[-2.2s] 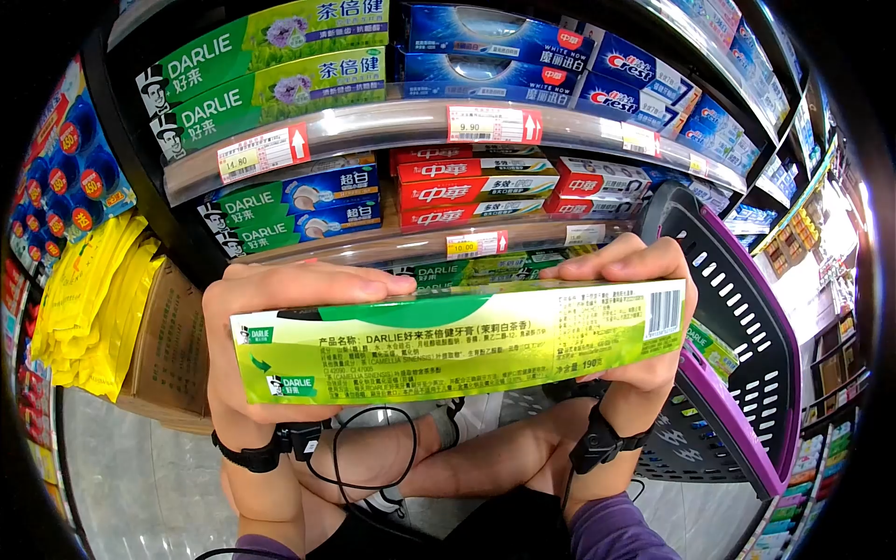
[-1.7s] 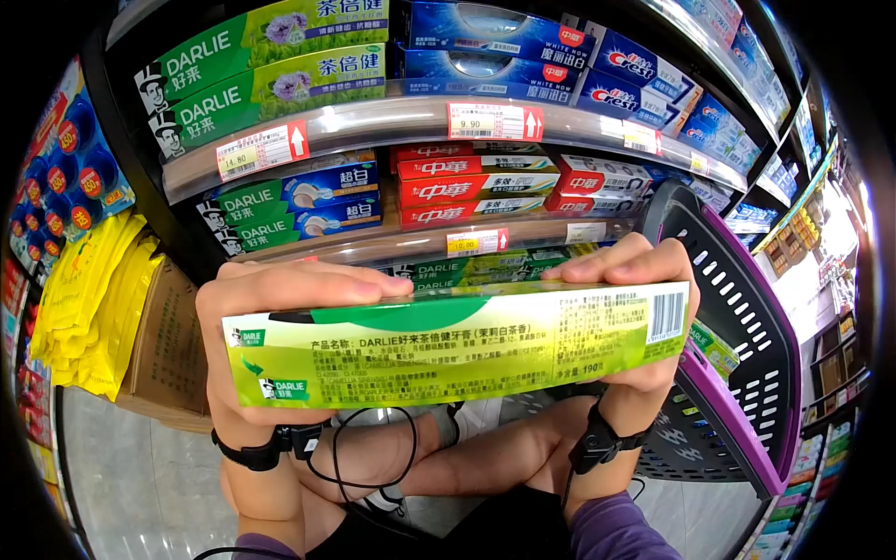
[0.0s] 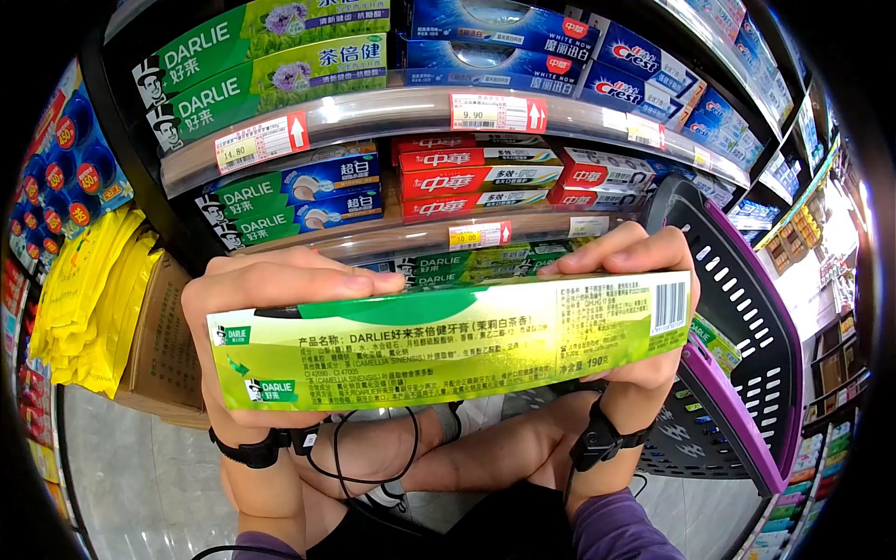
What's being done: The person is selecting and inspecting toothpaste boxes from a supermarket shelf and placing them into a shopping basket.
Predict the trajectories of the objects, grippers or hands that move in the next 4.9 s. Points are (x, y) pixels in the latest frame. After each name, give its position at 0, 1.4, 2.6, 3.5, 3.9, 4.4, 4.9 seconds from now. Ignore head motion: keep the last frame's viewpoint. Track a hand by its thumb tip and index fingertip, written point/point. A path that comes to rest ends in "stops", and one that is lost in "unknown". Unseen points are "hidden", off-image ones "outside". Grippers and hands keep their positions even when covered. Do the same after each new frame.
left hand: (358, 385)/(363, 278) (347, 398)/(361, 276) (346, 400)/(358, 273) (348, 404)/(356, 277) (348, 403)/(355, 279) (341, 407)/(355, 278) (338, 408)/(354, 277)

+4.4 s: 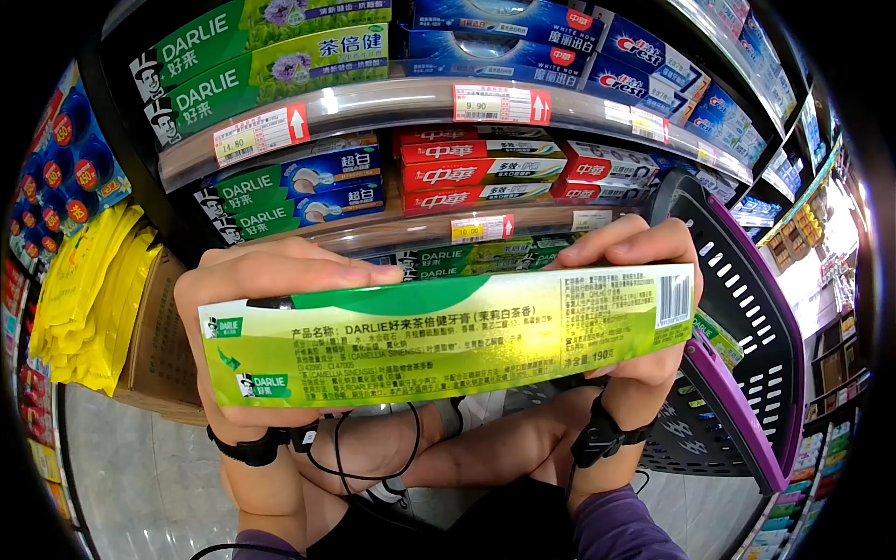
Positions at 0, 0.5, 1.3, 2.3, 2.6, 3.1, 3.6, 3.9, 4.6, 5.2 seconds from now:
green Darlie jasmine toothpaste box: (449, 340) (449, 339) (452, 301) (621, 348) (643, 229) hidden hidden hidden hidden hidden
left hand: (344, 399)/(358, 269) (341, 400)/(358, 268) (344, 382)/(348, 261) (509, 426)/(578, 244) (519, 316)/(633, 139) unknown

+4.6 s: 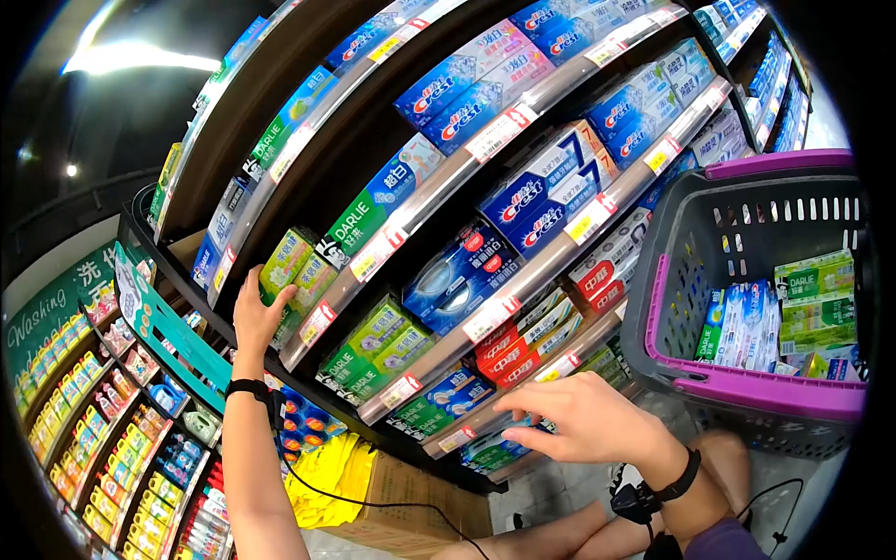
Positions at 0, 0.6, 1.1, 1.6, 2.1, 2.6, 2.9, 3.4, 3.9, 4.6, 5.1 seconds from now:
left hand: (290, 283)/(262, 265) (283, 270)/(266, 264) (289, 277)/(267, 266) (288, 283)/(265, 268) (289, 281)/(264, 266) (296, 270)/(274, 259) (289, 277)/(269, 264) (292, 278)/(268, 264) (286, 376)/(253, 356) (366, 439)/(376, 435) (417, 427)/(444, 433)
right hand: (515, 433)/(510, 408) (511, 425)/(509, 405) (514, 428)/(511, 405) (517, 424)/(512, 401) (511, 429)/(509, 405) (506, 431)/(502, 411) (517, 427)/(515, 406) (507, 441)/(502, 422) (483, 463)/(482, 445) (483, 339)/(487, 321) (715, 240)/(724, 233)

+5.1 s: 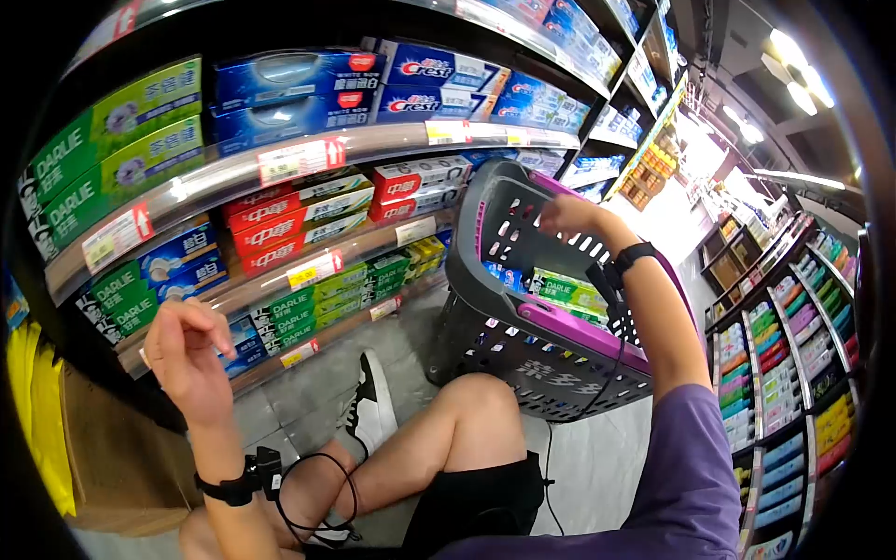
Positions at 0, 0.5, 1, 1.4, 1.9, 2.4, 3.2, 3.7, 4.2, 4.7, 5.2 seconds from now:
green Darlie jasmine toothpaste box: (568, 287) (568, 287) (545, 291) (545, 291) (540, 293) (585, 250) (145, 343) (100, 380) (147, 387) (224, 322) (285, 206)
left hand: (166, 307)/(210, 324) (201, 296)/(236, 319) (217, 303)/(245, 317) (212, 303)/(241, 319) (211, 301)/(245, 322) (227, 306)/(258, 326) (277, 378)/(232, 284) (67, 357)/(84, 317) (106, 350)/(113, 335) (259, 493)/(137, 294) (181, 359)/(161, 202)
right hand: (546, 221)/(550, 221) (558, 298)/(553, 269) (557, 311)/(556, 281) (551, 308)/(554, 276) (547, 302)/(540, 279) (598, 220)/(599, 204) (138, 270)/(193, 85) (221, 438)/(177, 354) (259, 453)/(212, 418) (344, 249)/(309, 219) (388, 235)/(296, 157)

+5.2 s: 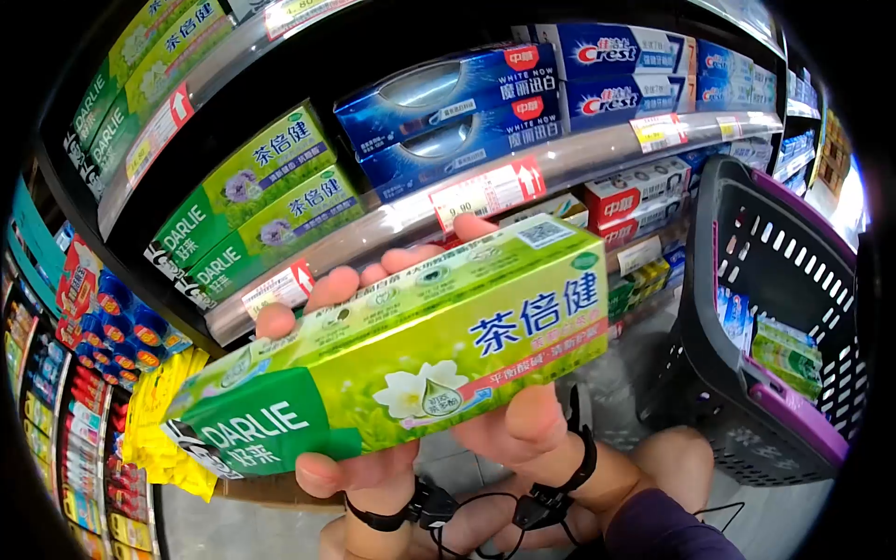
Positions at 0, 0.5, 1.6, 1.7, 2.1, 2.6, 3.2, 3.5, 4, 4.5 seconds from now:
green Darlie jasmine toothpaste box: (399, 357) (381, 302) (362, 356) (363, 368) (368, 443) (365, 475) (361, 523) (378, 543) (386, 543) (348, 545)
left hand: (292, 499)/(269, 309) (397, 409)/(320, 323) (325, 461)/(292, 314) (327, 476)/(287, 328) (326, 532)/(266, 382) (321, 548)/(279, 410) outside/(277, 461) outside/(303, 489) outside/(312, 489) outside/(240, 396)
right hand: (578, 402)/(453, 211) (438, 263)/(449, 216) (470, 397)/(423, 247) (477, 421)/(421, 261) (488, 516)/(431, 308) (492, 531)/(442, 361) outside/(419, 431) outside/(469, 441) outside/(442, 466) outside/(446, 411)

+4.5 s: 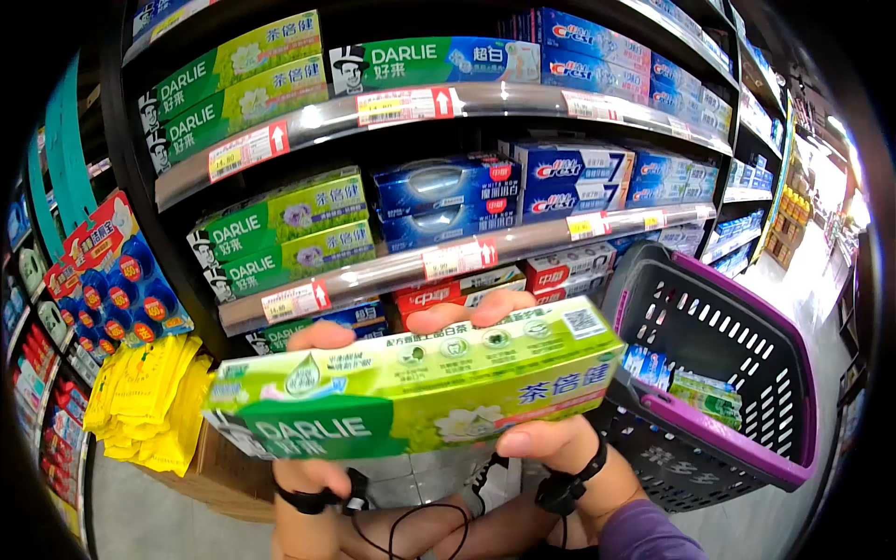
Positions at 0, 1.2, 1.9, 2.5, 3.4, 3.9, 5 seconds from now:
green Darlie jasmine toothpaste box: (417, 385) (463, 357) (525, 302) (487, 355) (479, 345) (478, 342) (538, 333)
left hand: (342, 482)/(326, 334) (381, 415)/(322, 315) (395, 420)/(378, 325) (415, 402)/(412, 354) (435, 400)/(384, 322) (434, 401)/(381, 321) (173, 335)/(199, 320)
right hand: (504, 446)/(473, 307) (501, 436)/(492, 379) (634, 321)/(596, 286) (619, 348)/(572, 261) (582, 332)/(549, 255) (586, 325)/(534, 261) (620, 316)/(579, 247)

